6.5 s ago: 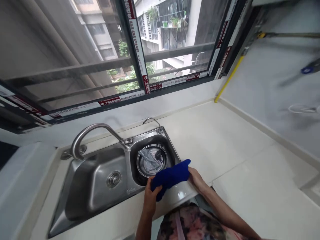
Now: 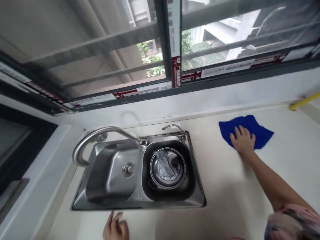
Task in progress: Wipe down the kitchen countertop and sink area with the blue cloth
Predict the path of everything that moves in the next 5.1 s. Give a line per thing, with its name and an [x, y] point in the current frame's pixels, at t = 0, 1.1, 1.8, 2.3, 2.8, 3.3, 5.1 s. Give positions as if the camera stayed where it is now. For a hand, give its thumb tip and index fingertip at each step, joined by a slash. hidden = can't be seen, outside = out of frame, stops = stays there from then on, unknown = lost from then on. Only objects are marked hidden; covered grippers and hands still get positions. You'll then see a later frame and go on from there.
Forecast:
blue cloth: [246, 131] [163, 140] hidden hidden [130, 139] [158, 133] [241, 185]
right hand: [232, 134]/[234, 127] [168, 138]/[168, 134] unknown

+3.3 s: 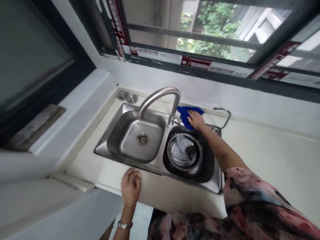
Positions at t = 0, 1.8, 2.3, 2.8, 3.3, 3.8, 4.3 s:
blue cloth: [190, 116] [263, 189] stops
steel pot with steamer insert and scrubbers: [185, 151] [185, 153] [186, 152] [203, 165] [232, 186] [231, 189] [247, 208]
round metal sink stopper: [131, 98] [131, 98] [131, 98] [134, 98] [134, 102] [167, 139] [185, 150]
left hand: [136, 176]/[139, 173] [132, 156]/[134, 153] [134, 105]/[134, 102] [136, 99]/[134, 99] [135, 104]/[133, 101] [165, 142]/[167, 137] [188, 155]/[187, 151]
right hand: [188, 117]/[188, 111] [192, 164]/[196, 166] [190, 162]/[196, 166] unknown

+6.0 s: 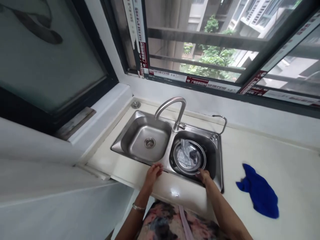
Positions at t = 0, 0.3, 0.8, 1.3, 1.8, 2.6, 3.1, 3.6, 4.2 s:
blue cloth: [259, 191] [259, 191] [255, 179] [258, 178] outside [275, 146] [252, 168] outside [302, 197]
steel pot with steamer insert and scrubbers: [190, 157] [190, 156] [189, 150] stops
left hand: [161, 166]/[161, 164] [173, 172]/[174, 172] [176, 175]/[175, 174] [194, 179]/[191, 178] [233, 156]/[225, 145] [229, 151]/[222, 141] [230, 148]/[224, 140] [234, 154]/[228, 143] [234, 153]/[228, 143]
right hand: [196, 164]/[200, 167] [199, 168]/[198, 166] [255, 191]/[264, 186] [243, 174]/[247, 171] outside [259, 141]/[261, 138] [233, 170]/[234, 161] outside [279, 189]/[293, 190]

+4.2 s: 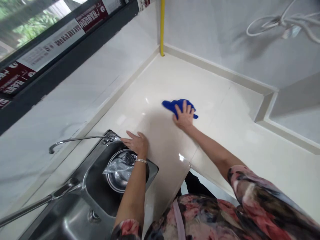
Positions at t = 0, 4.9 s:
blue cloth: [180, 108] [215, 155]
right hand: [174, 116]/[178, 105] [203, 157]/[204, 146]

